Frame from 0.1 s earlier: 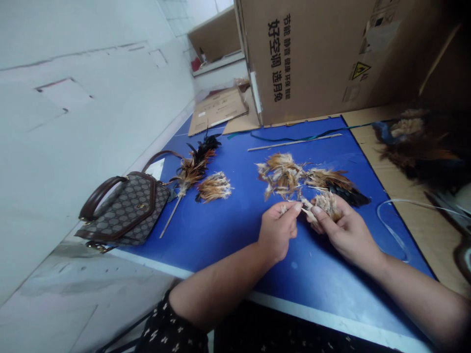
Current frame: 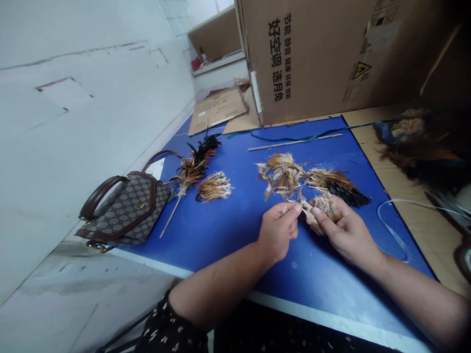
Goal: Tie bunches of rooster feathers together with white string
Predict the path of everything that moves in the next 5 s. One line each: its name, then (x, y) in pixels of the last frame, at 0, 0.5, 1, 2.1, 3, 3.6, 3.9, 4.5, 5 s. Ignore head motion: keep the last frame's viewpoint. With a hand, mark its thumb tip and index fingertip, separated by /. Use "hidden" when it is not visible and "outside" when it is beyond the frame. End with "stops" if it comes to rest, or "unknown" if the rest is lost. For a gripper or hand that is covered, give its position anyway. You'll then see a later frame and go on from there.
small bunch of brown and cream feathers: (289, 208) (290, 208) (289, 207) (309, 228) (307, 230) (292, 215) (276, 203) (300, 214) (294, 210)
bunch of cream and dark feathers: (322, 207) (320, 207) (321, 206) (328, 211) (323, 211) (331, 204) (320, 211) (323, 212) (331, 207)
left hand: (305, 204)/(300, 211) (305, 205)/(300, 212) (302, 203)/(298, 209) (319, 222)/(302, 229) (313, 217)/(313, 230) (300, 204)/(297, 215) (283, 195)/(280, 203) (301, 215)/(309, 218) (295, 210)/(294, 221)
right hand: (311, 210)/(314, 211) (311, 209)/(310, 214) (310, 207)/(313, 222) (315, 219)/(310, 217) (310, 216)/(308, 220) (318, 208)/(313, 206) (323, 216)/(316, 214) (308, 219)/(315, 223) (315, 210)/(314, 209)

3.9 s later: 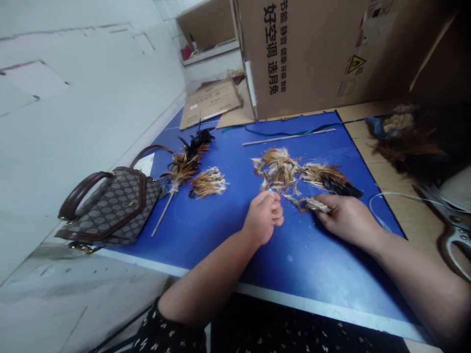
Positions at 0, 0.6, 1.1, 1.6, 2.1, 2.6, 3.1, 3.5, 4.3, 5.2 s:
small bunch of brown and cream feathers: (272, 198) (296, 208) (289, 205) (293, 206) (297, 211) (298, 215) (291, 206) (292, 203) (291, 206) (298, 216)
bunch of cream and dark feathers: (315, 205) (318, 206) (326, 200) (323, 202) (319, 204) (320, 204) (322, 200) (320, 204) (314, 206) (323, 213)
left hand: (279, 189)/(276, 198) (297, 209)/(305, 212) (290, 204)/(290, 215) (289, 210)/(293, 217) (297, 212)/(299, 221) (303, 210)/(303, 220) (294, 199)/(297, 206) (299, 204)/(299, 201) (290, 197)/(296, 207) (306, 207)/(305, 219)
right hand: (317, 209)/(311, 208) (304, 212)/(310, 216) (311, 204)/(309, 203) (308, 208)/(304, 204) (304, 210)/(305, 212) (303, 209)/(307, 213) (307, 201)/(317, 212) (304, 204)/(312, 215) (303, 208)/(313, 222) (309, 216)/(295, 203)

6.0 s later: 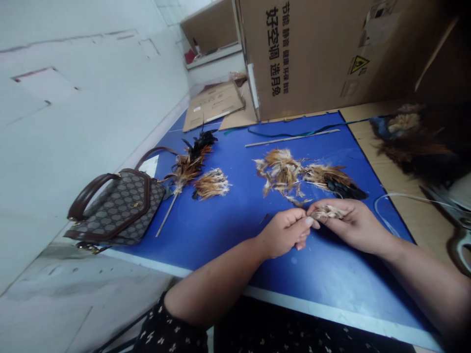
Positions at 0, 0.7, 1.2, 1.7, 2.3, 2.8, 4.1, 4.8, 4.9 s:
small bunch of brown and cream feathers: (307, 223) (282, 199) (282, 197) (299, 205) (279, 198) (288, 203) (290, 204) (256, 185) (255, 184)
bunch of cream and dark feathers: (328, 213) (319, 216) (323, 203) (322, 204) (309, 208) (317, 203) (327, 198) (289, 189) (285, 189)
left hand: (317, 219)/(316, 228) (285, 192)/(290, 201) (283, 194)/(290, 195) (300, 200)/(306, 199) (276, 189)/(281, 193) (288, 193)/(294, 199) (295, 199)/(295, 209) (255, 179)/(263, 187) (253, 178)/(261, 186)
right hand: (313, 216)/(308, 218) (312, 220)/(299, 210) (308, 208)/(310, 211) (301, 209)/(313, 216) (308, 210)/(306, 211) (302, 206)/(302, 206) (316, 201)/(314, 203) (294, 193)/(288, 189) (292, 192)/(286, 187)

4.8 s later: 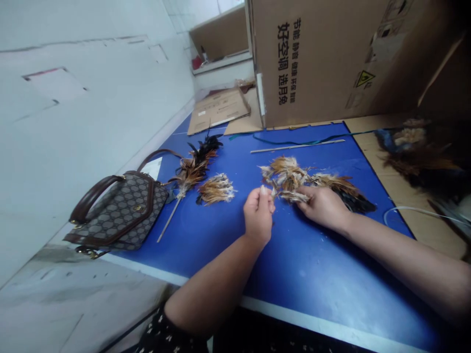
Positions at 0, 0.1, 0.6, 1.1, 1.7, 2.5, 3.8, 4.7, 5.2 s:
small bunch of brown and cream feathers: (264, 193) (263, 192) (274, 196) (286, 204) (292, 212) (303, 211) (300, 212) stops
bunch of cream and dark feathers: (296, 197) (292, 197) (315, 212) (316, 209) (320, 206) (325, 208) (322, 209) (323, 209) (331, 204)
left hand: (264, 187)/(271, 195) (262, 186)/(268, 194) (275, 189)/(279, 198) (288, 196)/(290, 207) (308, 211)/(295, 215) (308, 208)/(307, 224) (302, 204)/(300, 219) (303, 205)/(300, 220) (301, 203)/(301, 209)
right hand: (301, 201)/(294, 198) (298, 201)/(292, 196) (306, 217)/(311, 220) (315, 209)/(314, 218) (316, 206)/(322, 217) (312, 207)/(317, 218) (310, 211)/(313, 223) (310, 211)/(313, 221) (321, 203)/(320, 216)

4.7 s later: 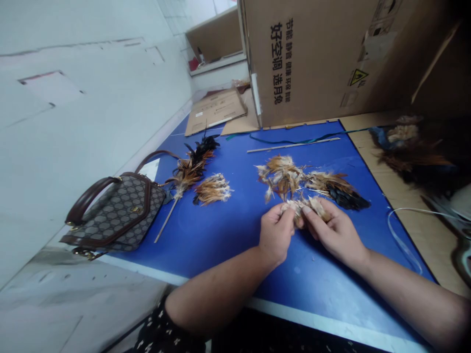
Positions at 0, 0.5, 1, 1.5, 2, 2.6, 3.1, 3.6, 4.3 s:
small bunch of brown and cream feathers: (294, 210) (293, 212) (295, 211) (293, 212) (296, 213) (295, 213) (290, 211) (274, 199) (294, 212)
bunch of cream and dark feathers: (316, 206) (324, 201) (315, 207) (314, 207) (313, 209) (313, 209) (310, 209) (324, 203) (311, 209)
left hand: (296, 202)/(295, 218) (295, 201)/(295, 207) (301, 205)/(298, 222) (297, 202)/(294, 219) (304, 206)/(298, 221) (302, 205)/(295, 222) (296, 201)/(295, 211) (279, 191)/(279, 197) (303, 206)/(295, 223)
right hand: (303, 209)/(307, 218) (314, 201)/(314, 214) (302, 209)/(307, 217) (305, 209)/(307, 223) (304, 211)/(305, 225) (304, 210)/(306, 228) (303, 211)/(305, 229) (312, 204)/(311, 217) (300, 212)/(306, 228)

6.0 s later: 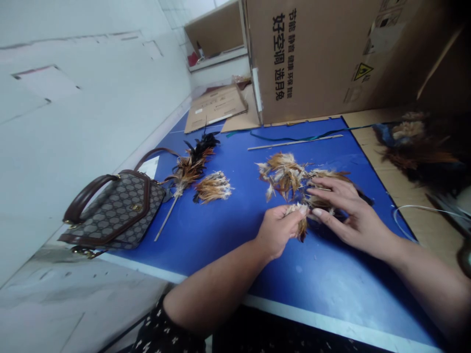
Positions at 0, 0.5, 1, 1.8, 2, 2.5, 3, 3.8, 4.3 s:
small bunch of brown and cream feathers: (300, 219) (308, 229) (308, 231) (307, 233) (307, 233) (308, 232) (303, 228) (303, 232) (301, 228)
left hand: (309, 207)/(301, 219) (320, 224)/(302, 232) (317, 219)/(314, 230) (318, 221)/(313, 233) (316, 221)/(315, 232) (315, 216)/(313, 230) (311, 212)/(311, 227) (313, 215)/(312, 231) (307, 210)/(307, 224)
right hand: (315, 211)/(307, 194) (314, 220)/(311, 222) (311, 215)/(305, 213) (315, 220)/(304, 218) (315, 218)/(313, 226) (313, 219)/(309, 223) (315, 216)/(303, 206) (313, 218)/(299, 209) (312, 219)/(296, 203)

